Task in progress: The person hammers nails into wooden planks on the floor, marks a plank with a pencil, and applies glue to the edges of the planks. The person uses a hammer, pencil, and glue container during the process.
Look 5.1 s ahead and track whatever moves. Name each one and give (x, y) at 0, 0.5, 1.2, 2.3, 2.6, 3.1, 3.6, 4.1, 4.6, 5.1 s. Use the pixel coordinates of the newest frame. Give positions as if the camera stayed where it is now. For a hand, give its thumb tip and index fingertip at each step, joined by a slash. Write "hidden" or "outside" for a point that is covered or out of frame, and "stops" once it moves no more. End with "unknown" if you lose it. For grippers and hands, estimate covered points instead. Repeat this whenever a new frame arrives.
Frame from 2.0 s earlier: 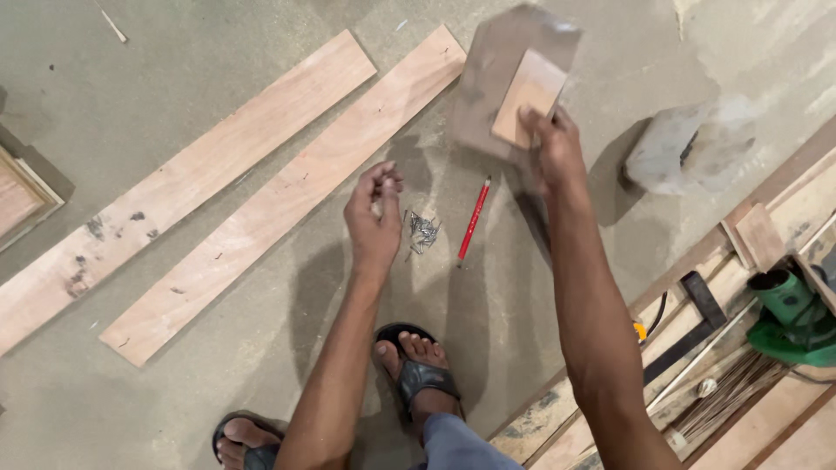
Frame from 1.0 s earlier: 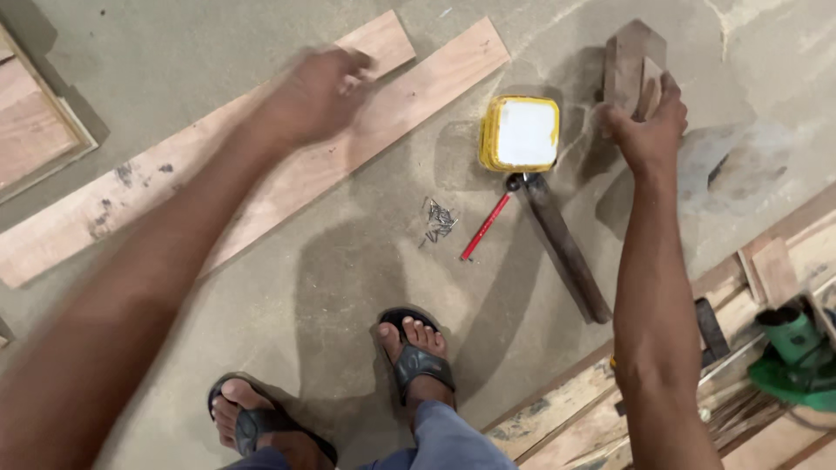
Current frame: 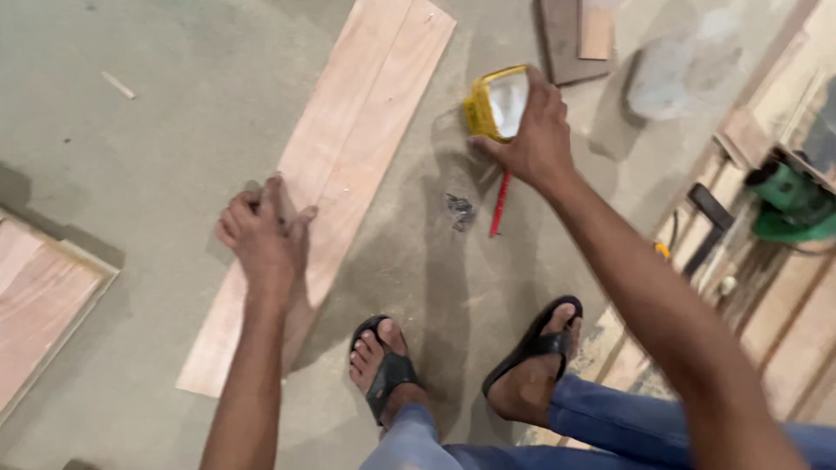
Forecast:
yellow glue container: (500, 104) (377, 128) (261, 181) (253, 125) (215, 185) (225, 191) (226, 187) (223, 186) (218, 187) (215, 193)
long plywood strip with dark stains: (298, 176) (291, 197) stops
long plywood strip with nails: (353, 183) (353, 183) (354, 244) (371, 244) stops
left hand: (316, 215)/(277, 181) (409, 171)/(329, 105) (317, 211)/(214, 186) (306, 158)/(193, 138) (270, 193)/(172, 195) (273, 192)/(179, 197) (272, 196)/(181, 197) (271, 196)/(170, 205) (266, 196)/(166, 211) (266, 207)/(178, 215)
right hand: (483, 140)/(537, 65) (410, 179)/(450, 107) (361, 226)/(358, 211) (342, 189)/(306, 155) (368, 23)/outside outside (338, 71)/(298, 2) (316, 171)/(269, 99) (302, 235)/(260, 199) (380, 42)/outside

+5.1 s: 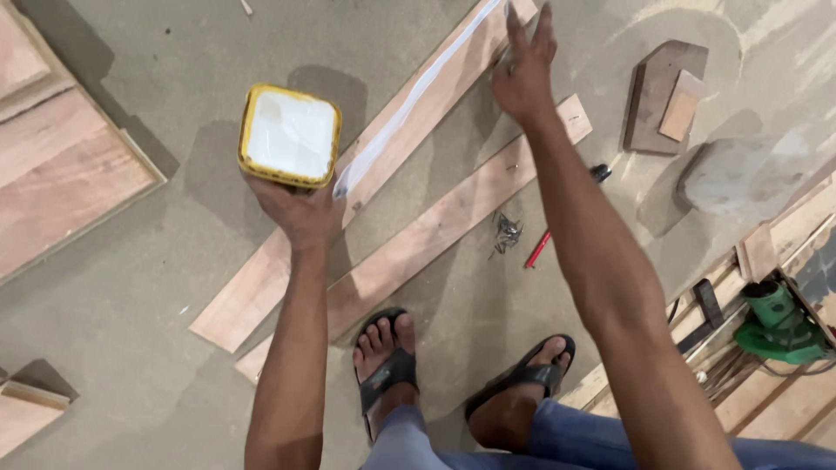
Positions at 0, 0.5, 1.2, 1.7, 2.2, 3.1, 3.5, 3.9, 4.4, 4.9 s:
yellow glue container: (290, 137) (296, 138) (300, 136) (353, 136) (339, 85) (289, 186) (292, 178) (283, 173) (273, 179) (250, 185)
left hand: (333, 167)/(250, 146) (338, 165)/(256, 149) (343, 170)/(269, 143) (361, 169)/(325, 127) (377, 133)/(280, 76) (330, 211)/(250, 193) (342, 203)/(256, 188) (335, 201)/(244, 189) (326, 205)/(231, 196) (304, 207)/(211, 202)
right hand: (500, 52)/outside (519, 31)/outside (500, 66)/(504, 6) (389, 227)/(374, 150) (418, 201)/(391, 134) (484, 87)/(492, 12) (432, 152)/(441, 76) (400, 211)/(405, 145) (373, 244)/(361, 203) (380, 195)/(340, 122)

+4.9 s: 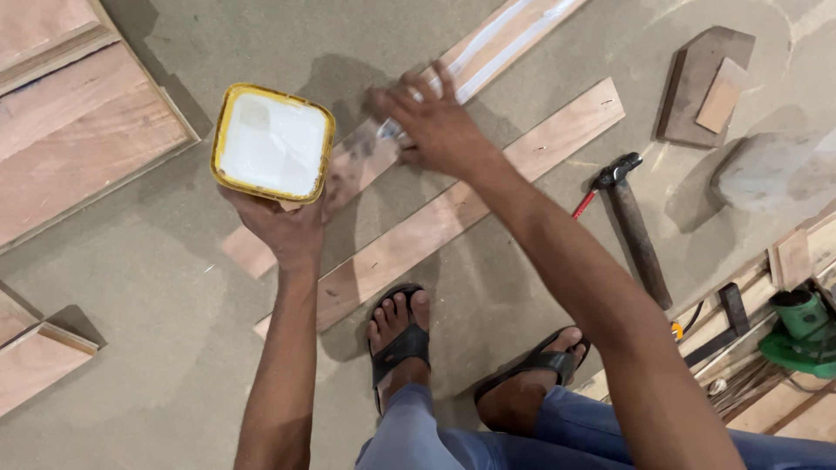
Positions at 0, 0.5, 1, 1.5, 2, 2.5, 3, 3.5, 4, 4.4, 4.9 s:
yellow glue container: (273, 144) (314, 127) (346, 126) (333, 99) (229, 112) (144, 225) (142, 222) (142, 222) (142, 222) (142, 222) (161, 200)
long plywood strip with dark stains: (398, 128) (433, 99) (438, 92) stops
left hand: (324, 172)/(235, 160) (354, 164)/(271, 137) (379, 170)/(292, 117) (350, 136)/(304, 86) (297, 134)/(173, 107) (208, 242)/(118, 245) (273, 261)/(267, 227) (263, 269)/(257, 233) (260, 266)/(258, 238) (217, 268)/(168, 269) (198, 220)/(120, 200)
right hand: (399, 168)/(364, 90) (533, 55)/outside (460, 107)/(491, 39) (361, 213)/(356, 123) (379, 192)/(365, 139) (396, 149)/(420, 94) (352, 181)/(373, 120) (302, 228)/(305, 155) (302, 241)/(262, 184) (295, 224)/(276, 187) (297, 193)/(277, 146)

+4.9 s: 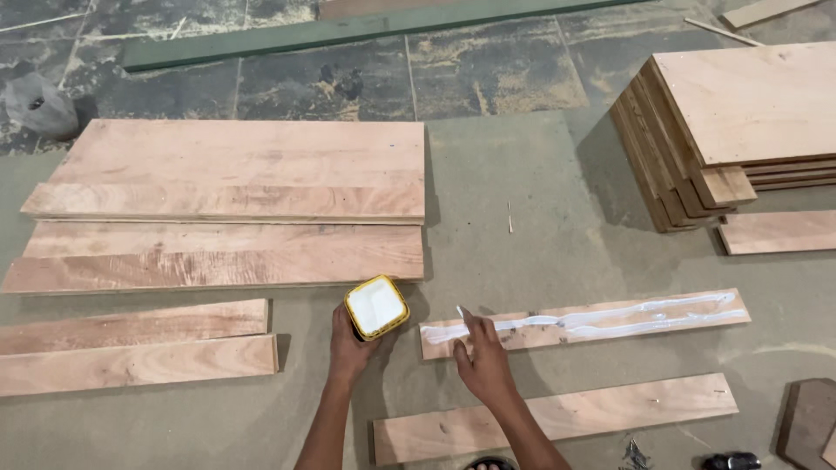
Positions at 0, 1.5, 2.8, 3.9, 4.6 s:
yellow glue container: (376, 308) (375, 310) (418, 321) (365, 320) (367, 319)
left hand: (381, 331)/(354, 297) (398, 400)/(401, 371) (418, 345)/(392, 310) (383, 357)/(355, 342) (409, 359)/(416, 352)
right hand: (459, 345)/(464, 310) (408, 368)/(417, 332) (439, 393)/(442, 329) (558, 370)/(578, 338) (513, 352)/(551, 324)

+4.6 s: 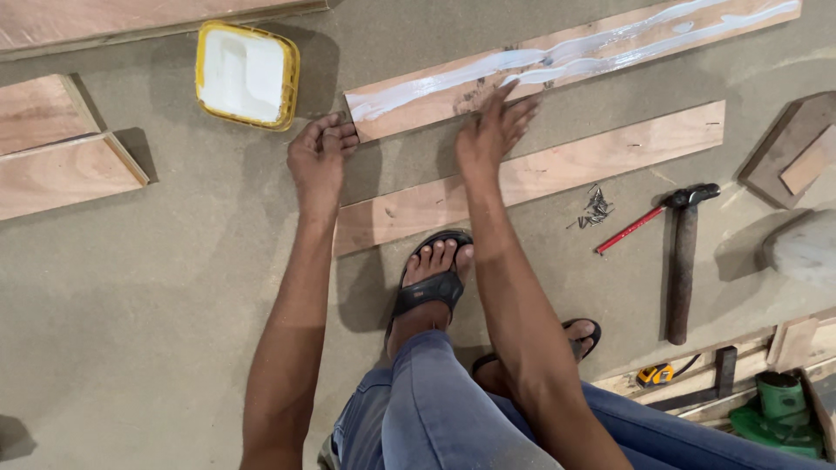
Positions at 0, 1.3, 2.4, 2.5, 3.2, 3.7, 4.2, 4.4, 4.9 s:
yellow glue container: (247, 76) (247, 76) (246, 75) (247, 67) (303, 57) (338, 44) (378, 9) (375, 5) (273, 67)
left hand: (332, 128)/(340, 117) (361, 114)/(368, 100) (301, 115)/(218, 113) (294, 104)/(213, 81) (311, 97)/(252, 36) (351, 85)/(292, 18) (381, 52)/outside (386, 54)/(323, 0) (319, 103)/(245, 80)
right hand: (471, 100)/(528, 51) (542, 96)/(579, 47) (402, 131)/(401, 65) (392, 128)/(384, 62) (390, 108)/(389, 33) (433, 98)/(441, 25) (413, 142)/(389, 62) (397, 154)/(384, 75) (445, 147)/(447, 85)

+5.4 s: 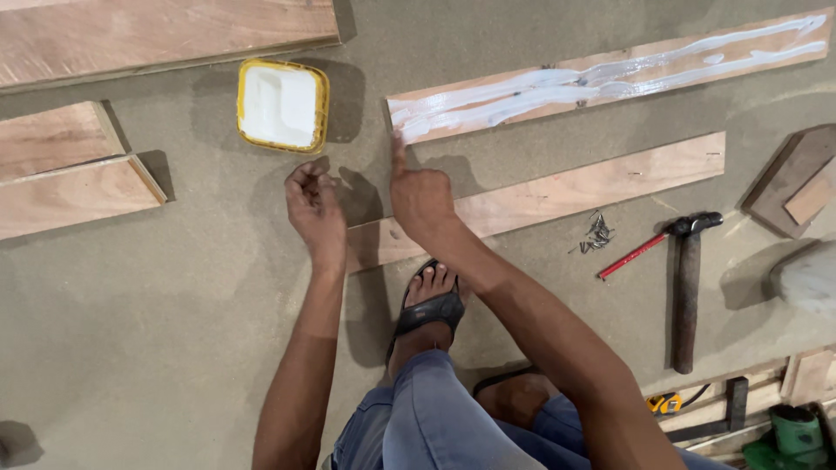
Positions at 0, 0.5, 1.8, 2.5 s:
long plywood strip with dark stains: (611, 77) (611, 77) (600, 67) (586, 63)
left hand: (322, 180)/(313, 167) (395, 165)/(366, 109) (437, 150)/(375, 36) (409, 143)/(351, 55)
right hand: (407, 194)/(403, 134) (517, 147)/(571, 92) (664, 123)/(735, 49) (727, 122)/(753, 46)

